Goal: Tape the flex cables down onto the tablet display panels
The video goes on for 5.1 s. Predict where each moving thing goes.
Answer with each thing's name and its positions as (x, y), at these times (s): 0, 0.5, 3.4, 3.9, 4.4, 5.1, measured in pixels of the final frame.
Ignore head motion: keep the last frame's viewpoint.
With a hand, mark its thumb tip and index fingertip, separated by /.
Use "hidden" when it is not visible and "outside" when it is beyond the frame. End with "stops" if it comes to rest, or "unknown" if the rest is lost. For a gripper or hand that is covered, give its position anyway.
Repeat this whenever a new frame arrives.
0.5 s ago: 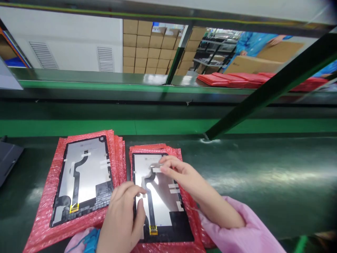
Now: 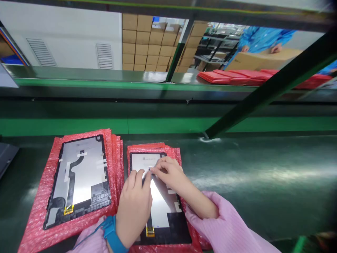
white tape strip: (151, 171) (79, 154) stops
white tape strip: hidden hidden outside hidden outside (139, 177)
left hand: (144, 189)/(149, 174) (141, 195)/(143, 176) outside outside (117, 226)/(132, 207) (152, 220)/(162, 216)
right hand: (152, 169)/(155, 175) (176, 164)/(181, 171) unknown

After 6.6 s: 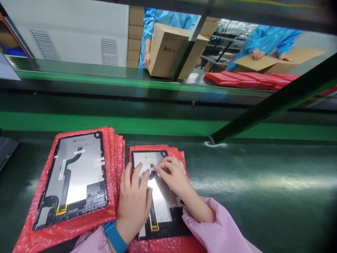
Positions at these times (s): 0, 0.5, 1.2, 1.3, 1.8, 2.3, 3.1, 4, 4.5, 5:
tablet display panel: (157, 191) (157, 191) (157, 191) (157, 191) (157, 191) (157, 191) (157, 191) (157, 191) (162, 194) (163, 217)
white tape strip: (153, 168) (153, 168) (150, 163) (150, 161) (147, 160) (154, 165) (152, 168) (81, 157) stops
left hand: (147, 187)/(149, 172) (150, 182)/(152, 172) (150, 184)/(150, 174) (149, 184)/(151, 175) (149, 184)/(151, 176) (148, 183)/(150, 175) (148, 184)/(153, 174) (142, 195)/(144, 178) (149, 199)/(156, 182) outside/(129, 200)
right hand: (154, 167)/(157, 173) (159, 165)/(163, 168) (157, 165)/(148, 167) (155, 165)/(147, 169) (154, 166)/(154, 168) (157, 165)/(159, 169) (152, 166)/(157, 172) (182, 170)/(188, 176) (173, 172)/(181, 172) (182, 167)/(173, 148)

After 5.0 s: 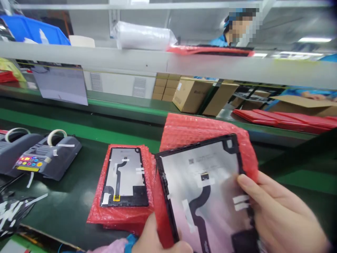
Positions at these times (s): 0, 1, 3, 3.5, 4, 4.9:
tablet display panel: (211, 207) (126, 179) stops
red bubble wrap sleeve: (209, 193) (125, 182) stops
white tape strip: hidden hidden hidden hidden outside (177, 198)
left hand: (180, 234)/(171, 203) (103, 187)/(106, 198) outside unknown
right hand: (225, 171)/(215, 164) (146, 204)/(132, 194) unknown

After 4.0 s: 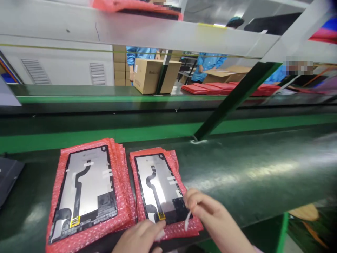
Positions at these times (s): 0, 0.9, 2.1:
white tape strip: (187, 221) (147, 181) hidden
white tape strip: (160, 235) hidden (157, 168)
left hand: (156, 250)/(167, 224) (163, 224)/(170, 211) (152, 192)/(156, 181)
right hand: (187, 204)/(188, 212) (148, 185)/(148, 179) (160, 165)/(163, 171)

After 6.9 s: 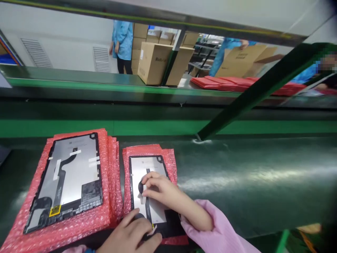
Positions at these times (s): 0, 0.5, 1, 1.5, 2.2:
white tape strip: (143, 194) (141, 189) stops
white tape strip: (152, 231) (148, 219) (144, 209) (141, 200) (150, 173)
left hand: (151, 239)/(160, 236) (145, 223)/(153, 218) (136, 225)/(153, 218) (135, 214)/(140, 198) (150, 191)/(153, 179)
right hand: (141, 193)/(148, 195) (138, 188)/(142, 190) (140, 179)/(142, 176) (145, 196)/(147, 200) (152, 170)/(153, 176)

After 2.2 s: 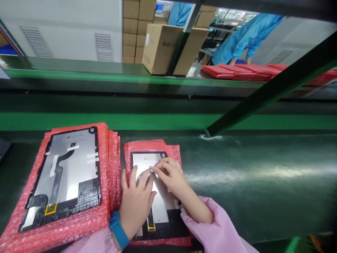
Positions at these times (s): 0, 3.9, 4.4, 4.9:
white tape strip: (153, 169) (72, 143) stops
white tape strip: hidden outside (80, 244) outside
left hand: (152, 190)/(155, 176) outside (60, 206)/(71, 196) unknown

